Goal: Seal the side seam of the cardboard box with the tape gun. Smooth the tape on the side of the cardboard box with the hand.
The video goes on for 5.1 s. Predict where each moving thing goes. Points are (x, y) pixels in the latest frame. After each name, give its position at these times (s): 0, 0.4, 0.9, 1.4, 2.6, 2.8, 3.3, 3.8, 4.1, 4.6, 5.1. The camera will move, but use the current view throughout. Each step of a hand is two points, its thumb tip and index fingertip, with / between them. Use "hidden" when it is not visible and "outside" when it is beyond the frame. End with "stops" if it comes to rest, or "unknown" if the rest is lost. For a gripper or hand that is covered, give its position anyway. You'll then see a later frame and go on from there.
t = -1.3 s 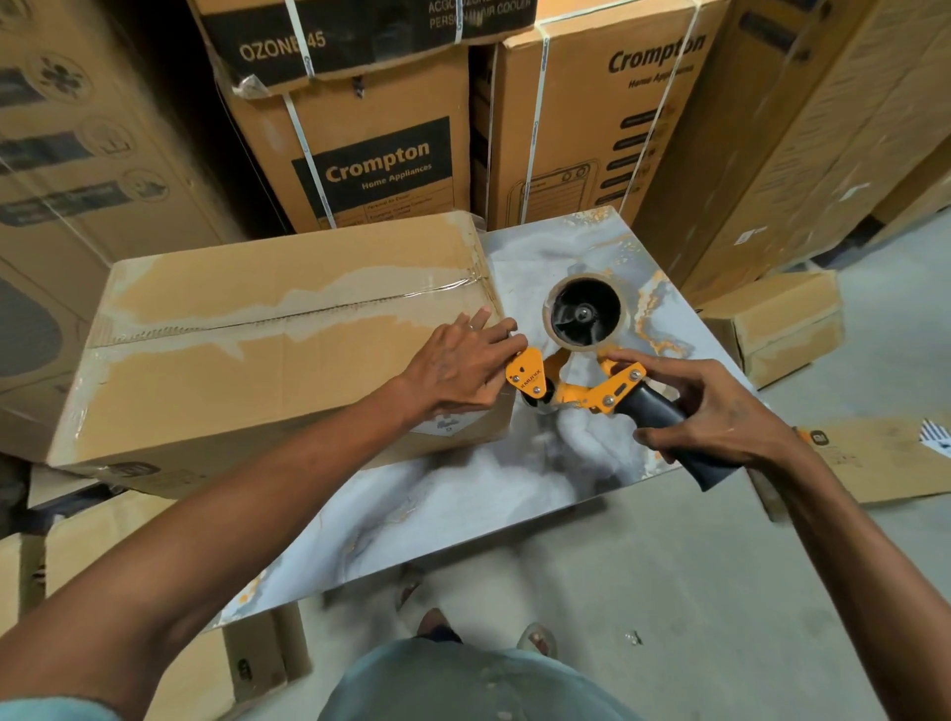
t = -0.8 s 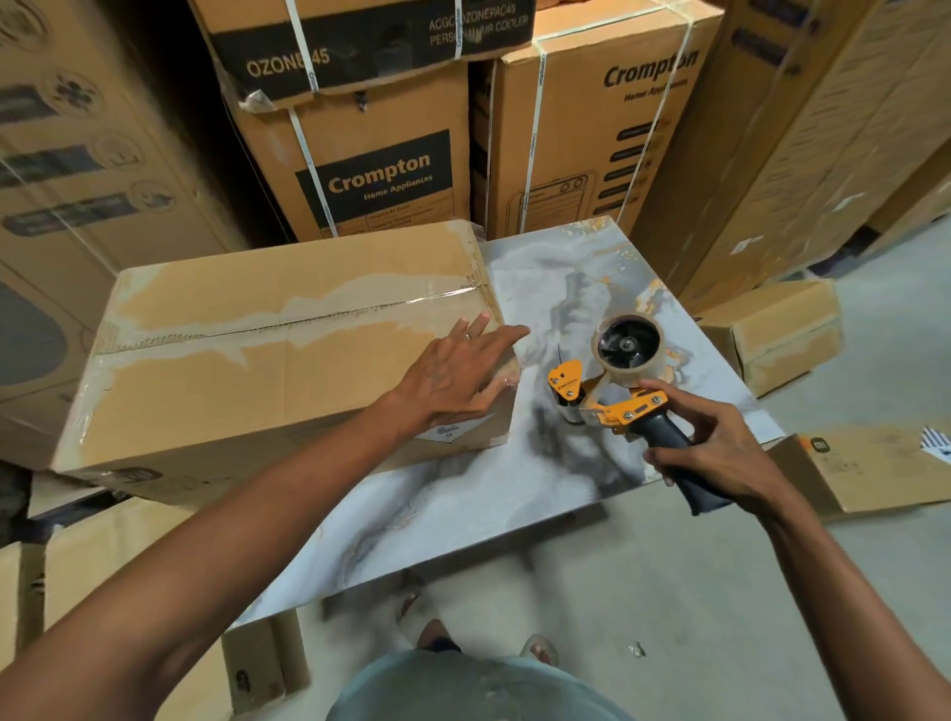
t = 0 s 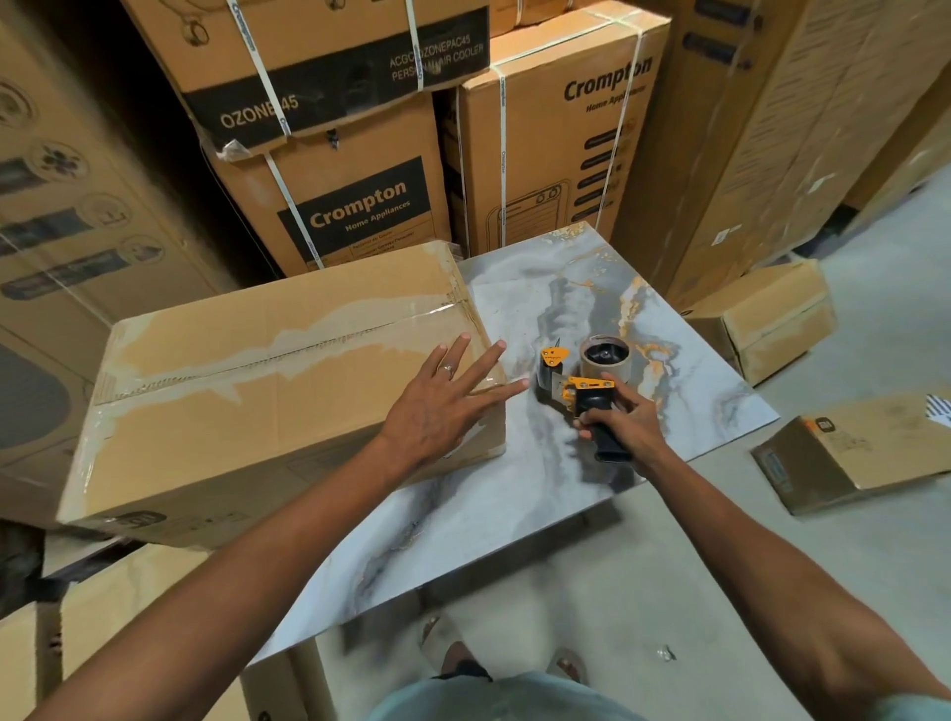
taped brown cardboard box: (285, 382) (285, 382) (285, 382) (285, 382) (327, 344) (357, 335) (367, 336) stops
left hand: (479, 412)/(520, 367) (494, 431)/(523, 377) (476, 373)/(469, 331) (473, 369)/(470, 334) (428, 437)/(419, 387) (364, 458)/(361, 408) (320, 432)/(316, 410) (323, 442)/(312, 417) (322, 443)/(313, 417) (338, 425)/(338, 404) (328, 433)/(325, 407)
right hand: (590, 429)/(602, 380) (574, 429)/(598, 388) (512, 340)/(514, 317) (494, 351)/(494, 327) (476, 401)/(432, 350) (440, 423)/(416, 391) (335, 452)/(343, 430) (439, 414)/(439, 401) (487, 392)/(481, 379) (430, 431)/(429, 383) (479, 382)/(485, 344)

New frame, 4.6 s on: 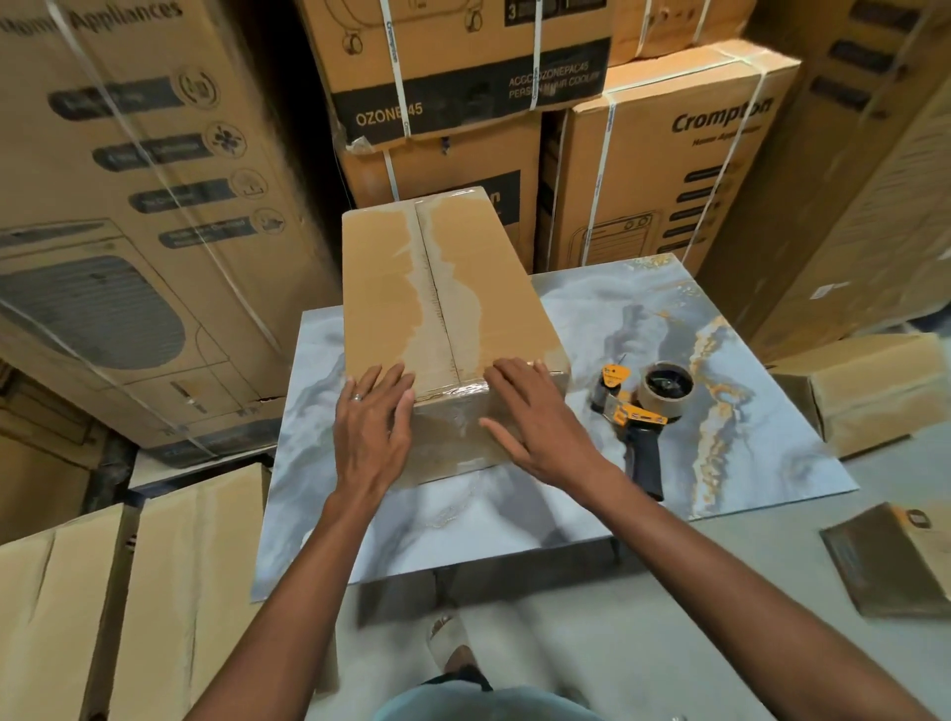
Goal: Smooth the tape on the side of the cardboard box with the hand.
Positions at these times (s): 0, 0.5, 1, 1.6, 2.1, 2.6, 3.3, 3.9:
taped brown cardboard box: (443, 324) (443, 324) (443, 324) (443, 324) (446, 329) (449, 331) (450, 343) (419, 397)
left hand: (406, 393)/(409, 376) (396, 399)/(398, 376) (397, 398)/(398, 377) (400, 398)/(401, 378) (365, 376)/(344, 354) (366, 311)/(352, 297) (360, 303)/(346, 296) (323, 361)/(308, 350)
right hand: (487, 416)/(494, 373) (541, 380)/(553, 346) (556, 382)/(576, 353) (569, 357)/(572, 343) (563, 316)/(547, 323) (508, 286)/(518, 270) (476, 277)/(502, 255) (451, 337)/(475, 325)

